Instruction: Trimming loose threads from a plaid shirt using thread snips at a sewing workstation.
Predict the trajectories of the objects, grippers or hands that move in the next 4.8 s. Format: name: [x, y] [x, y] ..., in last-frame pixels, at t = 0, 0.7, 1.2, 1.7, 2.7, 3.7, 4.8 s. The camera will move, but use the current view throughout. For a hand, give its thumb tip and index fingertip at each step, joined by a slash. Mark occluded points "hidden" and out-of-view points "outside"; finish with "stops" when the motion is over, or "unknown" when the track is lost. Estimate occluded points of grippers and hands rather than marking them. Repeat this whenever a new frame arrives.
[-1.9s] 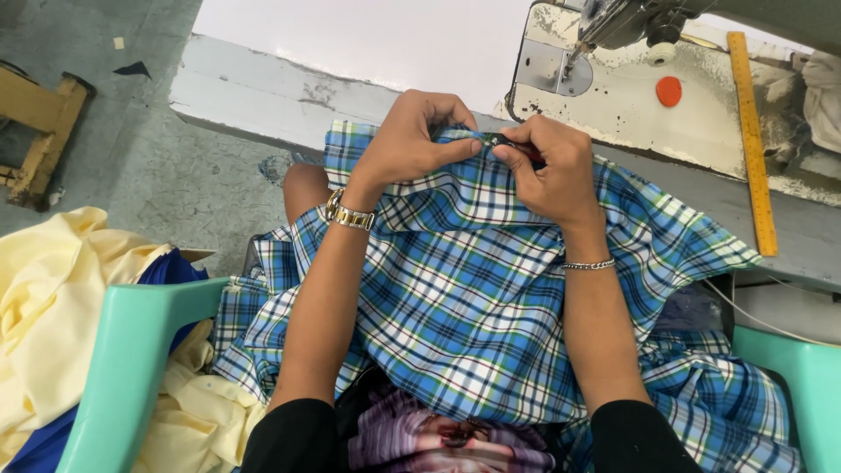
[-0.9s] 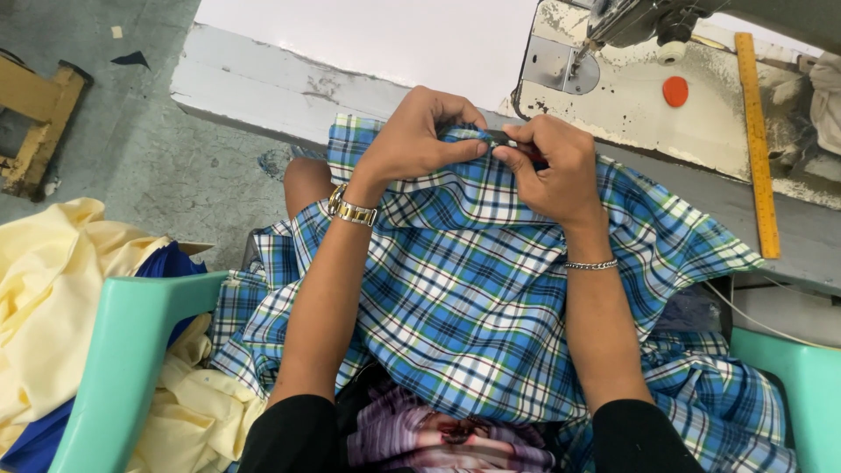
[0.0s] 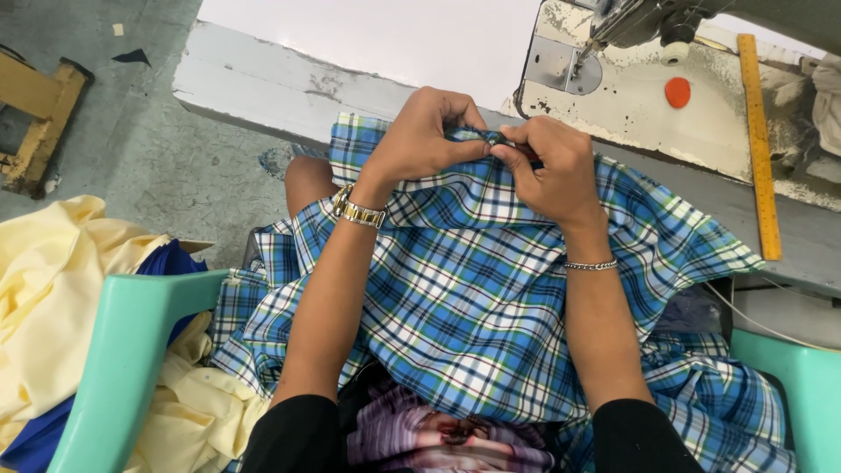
blue plaid shirt: [468, 280] [467, 281] [467, 279] [469, 276] [465, 281] [466, 283] [494, 285]
red-handled thread snips: [518, 146] [521, 147] [534, 147] [524, 128] [517, 140] [537, 128] [608, 184]
left hand: [491, 143]/[481, 147] [494, 122]/[483, 140] [485, 136]/[470, 143] [494, 129]/[492, 131] [496, 140]/[484, 150] [496, 147]/[483, 151] [485, 138]/[487, 140]
right hand: [492, 145]/[510, 146] [497, 142]/[497, 141] [507, 136]/[515, 149] [506, 139]/[521, 122] [498, 140]/[517, 137] [521, 131]/[526, 116] [575, 183]/[580, 164]

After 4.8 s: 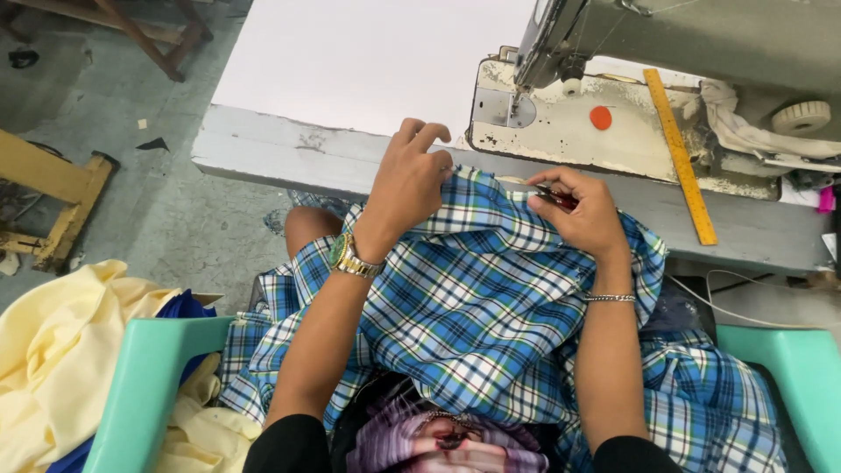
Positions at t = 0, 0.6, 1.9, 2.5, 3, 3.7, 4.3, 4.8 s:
blue plaid shirt: [470, 296] [471, 291] [477, 297] [539, 326] [498, 303] [455, 264] [505, 288] [460, 288]
red-handled thread snips: [555, 197] [551, 194] [614, 229] [638, 211] [663, 192] [563, 211] [710, 151] [486, 161]
left hand: [445, 171]/[447, 171] [338, 147]/[343, 121] [439, 155]/[453, 170] [536, 299]/[483, 282] [491, 185]/[480, 187] [415, 78]/[384, 113] [469, 177]/[457, 168] [459, 162]/[459, 168]
right hand: [526, 199]/[529, 183] [525, 197]/[530, 184] [581, 235]/[606, 240] [823, 292]/[840, 301] [626, 185]/[642, 171] [526, 218]/[549, 216] [697, 148]/[719, 170] [470, 169]/[482, 165]

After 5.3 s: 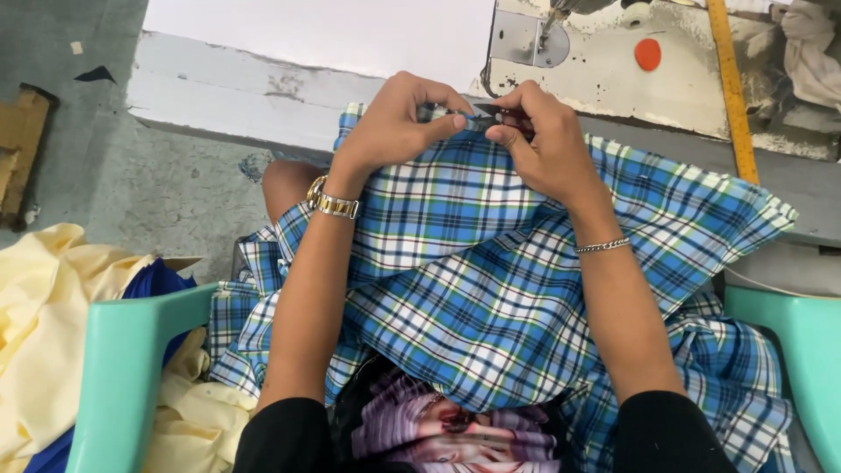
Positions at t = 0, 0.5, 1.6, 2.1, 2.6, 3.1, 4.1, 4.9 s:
red-handled thread snips: [506, 117] [499, 125] [502, 126] [504, 125] [505, 125] [505, 128] [510, 129] [513, 133]
left hand: [473, 115]/[475, 128] [473, 116]/[475, 129] [475, 131]/[474, 134] [473, 128]/[470, 133] [482, 131]/[476, 132] [479, 132]/[467, 135] [473, 135]/[465, 135] [487, 139]/[480, 140]
right hand: [484, 127]/[501, 117] [484, 129]/[498, 126] [483, 132]/[499, 127] [483, 137]/[504, 126] [484, 134]/[505, 128] [481, 132]/[503, 131] [490, 140]/[502, 127] [493, 137]/[511, 132]

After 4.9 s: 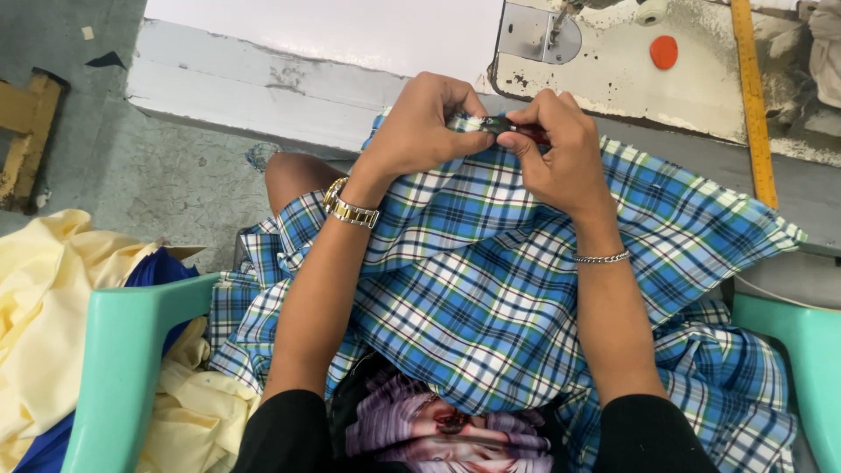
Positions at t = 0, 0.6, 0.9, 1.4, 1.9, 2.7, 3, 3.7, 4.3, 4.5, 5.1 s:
left hand: [492, 136]/[484, 136] [490, 136]/[481, 136] [483, 134]/[454, 132] [486, 133]/[487, 133] [493, 134]/[482, 141] [489, 139]/[482, 146] [494, 141]/[484, 147] [493, 141]/[472, 151] [495, 141]/[483, 147] [492, 139]/[475, 148] [491, 139]/[473, 147]

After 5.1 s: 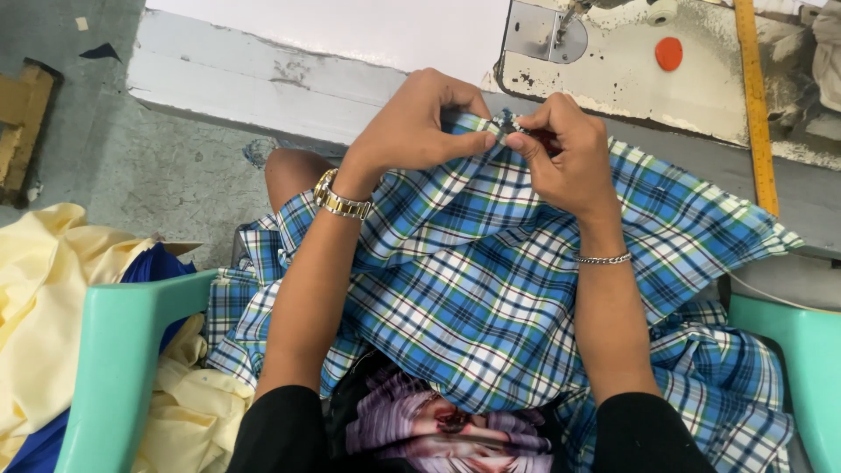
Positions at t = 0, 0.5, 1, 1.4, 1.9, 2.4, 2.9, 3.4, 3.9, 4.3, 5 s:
red-handled thread snips: [535, 135] [530, 136] [541, 122] [526, 133] [524, 135] [528, 138] [524, 136] [534, 136] [528, 147] [532, 141] [532, 155]
left hand: [499, 136]/[481, 144] [503, 138]/[493, 145] [499, 142]/[492, 143] [493, 139]/[489, 141] [496, 139]/[490, 139] [496, 140]/[491, 139] [493, 141]/[485, 141] [496, 142]/[486, 141] [451, 143]/[437, 133] [454, 129]/[454, 129] [435, 196]/[441, 203]
right hand: [507, 134]/[528, 134] [505, 140]/[530, 139] [526, 125]/[537, 120] [500, 144]/[522, 124] [498, 143]/[520, 127] [503, 139]/[524, 135] [496, 148]/[518, 126] [507, 139]/[523, 130] [491, 145]/[509, 147] [501, 162]/[516, 119] [497, 150]/[506, 139]

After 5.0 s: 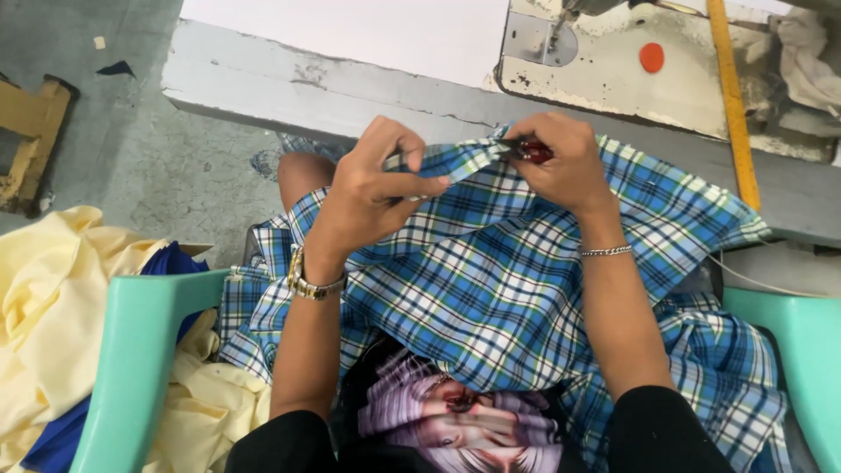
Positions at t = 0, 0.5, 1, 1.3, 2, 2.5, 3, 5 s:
blue plaid shirt: [473, 269] [488, 297] [447, 312] [467, 303] [463, 236] [362, 246] [468, 264] [429, 276]
red-handled thread snips: [528, 150] [695, 214] [641, 233] [532, 296] [538, 272] [541, 259] [595, 230] hidden
left hand: [441, 183]/[447, 187] [336, 274]/[332, 271] [290, 437]/[247, 446] [426, 335]/[469, 248] [490, 100]/[464, 96] outside [391, 265]/[392, 162] unknown
right hand: [496, 146]/[504, 135] [685, 188]/[682, 188] [626, 224]/[609, 240] [497, 299]/[506, 308] [402, 255]/[421, 218] [505, 267]/[501, 256] [568, 234]/[570, 235] outside

